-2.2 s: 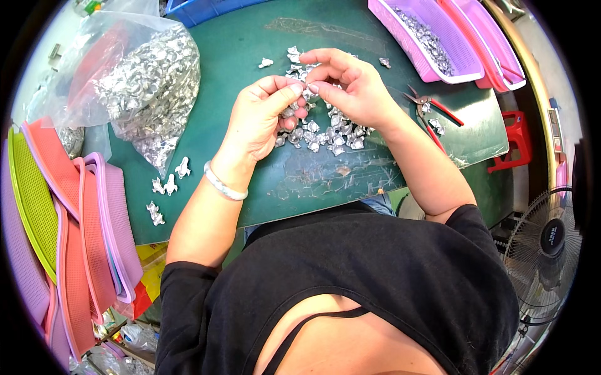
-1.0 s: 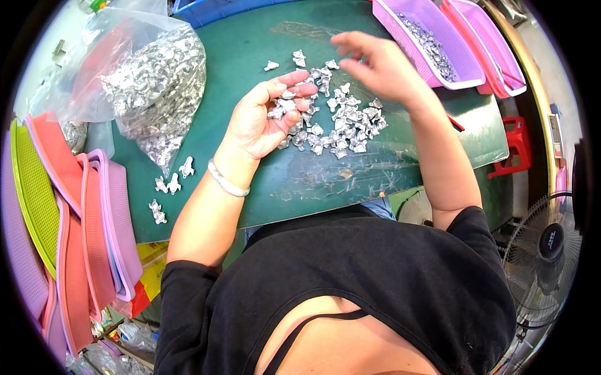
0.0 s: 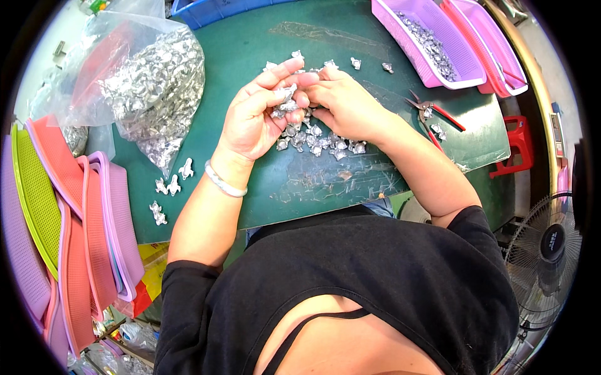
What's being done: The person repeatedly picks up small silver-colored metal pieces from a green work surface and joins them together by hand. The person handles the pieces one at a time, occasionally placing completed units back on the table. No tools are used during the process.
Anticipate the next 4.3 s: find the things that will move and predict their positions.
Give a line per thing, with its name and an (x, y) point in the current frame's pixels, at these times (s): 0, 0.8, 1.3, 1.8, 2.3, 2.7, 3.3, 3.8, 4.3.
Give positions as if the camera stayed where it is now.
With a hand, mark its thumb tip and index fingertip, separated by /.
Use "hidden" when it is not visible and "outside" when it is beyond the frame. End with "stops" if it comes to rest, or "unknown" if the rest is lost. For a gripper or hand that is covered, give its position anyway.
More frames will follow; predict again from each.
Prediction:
handful of silver metal pieces: (285, 107) (284, 118) (286, 118) (287, 120) (286, 115) (275, 105) (286, 123) (280, 115) (269, 109)
small silver metal piece: (288, 92) (308, 91) (307, 92) (308, 93) (302, 93) hidden hidden hidden hidden
small silver metal piece: hidden hidden hidden hidden hidden hidden (310, 98) (301, 87) (283, 94)
left hand: (281, 90)/(297, 62) (297, 90)/(305, 100) (297, 89)/(301, 99) (300, 90)/(304, 105) (291, 86)/(297, 96) (269, 78)/(284, 80) (300, 97)/(303, 108) (288, 88)/(295, 100) (268, 84)/(274, 89)
right hand: (317, 109)/(302, 98) (325, 89)/(314, 58) (323, 85)/(313, 56) (319, 89)/(308, 70) (313, 95)/(305, 68) (320, 118)/(308, 100) (318, 93)/(313, 72) (313, 119)/(308, 104) (318, 101)/(307, 80)

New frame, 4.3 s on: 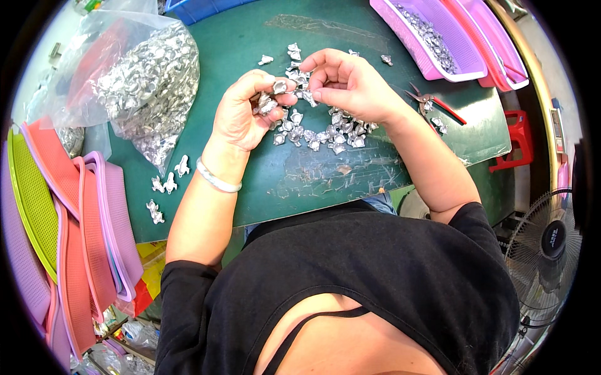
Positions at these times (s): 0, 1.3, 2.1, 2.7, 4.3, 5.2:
handful of silver metal pieces: (265, 103) (284, 112) (283, 111) (283, 108) (294, 115) (285, 111)
small silver metal piece: (309, 97) (303, 85) (303, 83) (306, 89) (313, 82) (304, 82)
left hand: (264, 77)/(270, 82) (292, 84)/(303, 97) (290, 79)/(299, 92) (288, 77)/(298, 86) (306, 90)/(312, 96) (292, 83)/(299, 94)
right hand: (316, 94)/(304, 73) (314, 88)/(302, 59) (312, 88)/(302, 57) (313, 93)/(301, 62) (320, 69)/(312, 49) (317, 74)/(307, 57)

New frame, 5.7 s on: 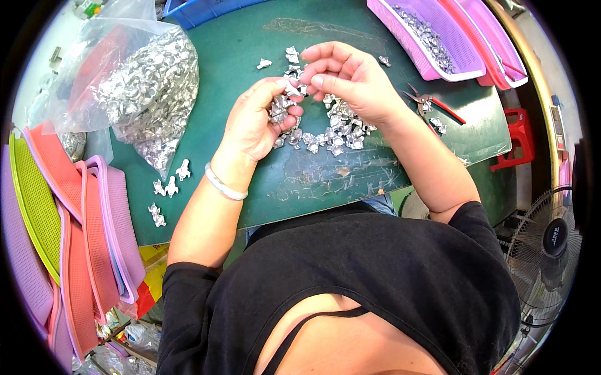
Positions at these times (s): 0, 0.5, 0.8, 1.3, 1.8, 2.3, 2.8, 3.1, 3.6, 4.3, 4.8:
handful of silver metal pieces: (279, 109) (276, 107) (278, 109) (286, 120) (282, 117) (282, 116) (282, 116) (281, 116) (284, 118) (284, 114) (290, 115)
small silver metal piece: hidden hidden hidden (308, 93) (303, 85) (304, 84) (304, 85) (305, 87) (307, 90) (323, 78) (328, 84)
left hand: (280, 81)/(290, 86) (273, 79)/(287, 83) (278, 80)/(292, 82) (299, 89)/(302, 100) (292, 86)/(299, 96) (292, 87)/(297, 96) (292, 87)/(297, 95) (292, 87)/(297, 94) (296, 89)/(298, 93) (288, 92)/(305, 87) (293, 95)/(308, 85)
right hand: (315, 79)/(304, 57) (338, 96)/(314, 80) (335, 91)/(313, 77) (319, 90)/(303, 66) (318, 83)/(306, 58) stops

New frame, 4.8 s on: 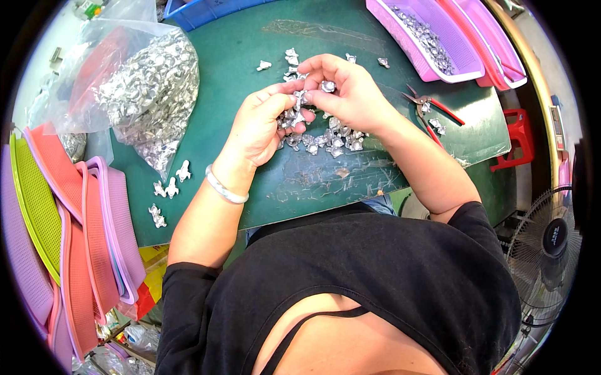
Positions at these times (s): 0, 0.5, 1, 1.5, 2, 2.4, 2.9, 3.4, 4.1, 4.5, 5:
handful of silver metal pieces: (289, 117) (286, 117) (282, 116) (283, 115) (284, 116) (284, 117) (284, 121) (285, 127) (285, 123) (282, 114) (269, 101)
small silver metal piece: (328, 86) (332, 78) (332, 78) (330, 80) (330, 82) (329, 83) (331, 80) (334, 84) (333, 92) (406, 50) hidden
left hand: (293, 97)/(308, 87) (294, 90)/(298, 92) (289, 88)/(292, 96) (289, 89)/(293, 96) (290, 90)/(295, 96) (291, 90)/(296, 98) (294, 91)/(300, 103) (298, 96)/(304, 107) (297, 92)/(300, 102) (289, 82)/(297, 92) (270, 74)/(281, 79)
right hand: (309, 95)/(304, 72) (312, 84)/(306, 63) (312, 83)/(304, 64) (310, 86)/(303, 66) (310, 88)/(302, 66) (309, 90)/(301, 69) (313, 84)/(303, 67) (316, 96)/(303, 75) (312, 109)/(298, 77) (380, 47)/(373, 25) (344, 95)/(322, 73)

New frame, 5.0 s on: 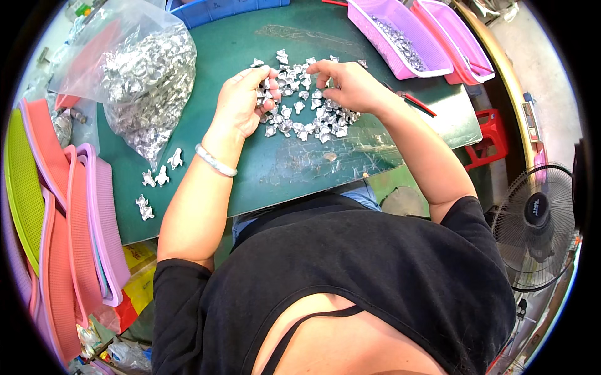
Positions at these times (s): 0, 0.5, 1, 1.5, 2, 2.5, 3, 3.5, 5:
handful of silver metal pieces: (263, 94) (265, 94) (283, 112) (277, 106) (277, 105) (280, 108) (282, 107) (301, 108) hidden
small silver metal piece: hidden hidden (304, 91) (298, 84) (301, 83) (306, 85) (395, 31) hidden hidden
left hand: (266, 68)/(274, 74) (269, 69)/(276, 75) (298, 83)/(300, 91) (289, 81)/(294, 86) (291, 77)/(293, 83) (296, 79)/(297, 85) (293, 81)/(301, 89) (285, 61)/(320, 86) outside
right hand: (329, 92)/(310, 71) (326, 91)/(308, 70) (310, 91)/(298, 65) (309, 90)/(298, 63) (309, 90)/(299, 63) (315, 89)/(302, 61) (404, 38)/(401, 17) (330, 78)/(305, 52) (334, 65)/(336, 43)

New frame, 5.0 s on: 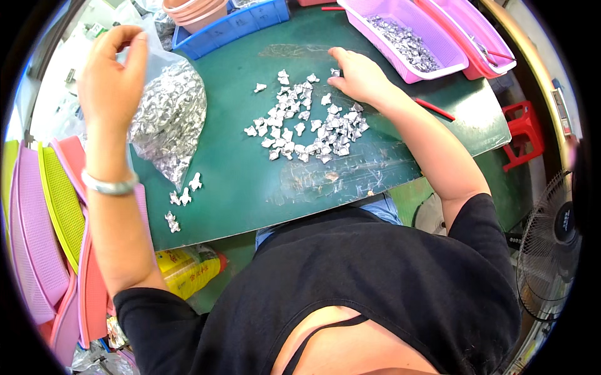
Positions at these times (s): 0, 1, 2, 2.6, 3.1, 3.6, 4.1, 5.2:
small silver metal piece: hidden (294, 95) (287, 105) hidden hidden hidden (281, 119) (280, 131)
small silver metal piece: hidden hidden (315, 96) (303, 101) (301, 100) (300, 101) (284, 107) hidden
left hand: (141, 37)/(139, 31) (286, 93)/(294, 101) (283, 99)/(291, 96) (296, 103)/(303, 109) (296, 102)/(301, 107) (298, 107)/(298, 104) (279, 106)/(286, 99) (290, 105)/(296, 115)
right hand: (336, 77)/(333, 53) (315, 95)/(299, 65) (321, 98)/(304, 73) (308, 101)/(294, 65) (309, 100)/(296, 67) (310, 101)/(295, 68) (316, 122)/(297, 93) (320, 124)/(303, 101)

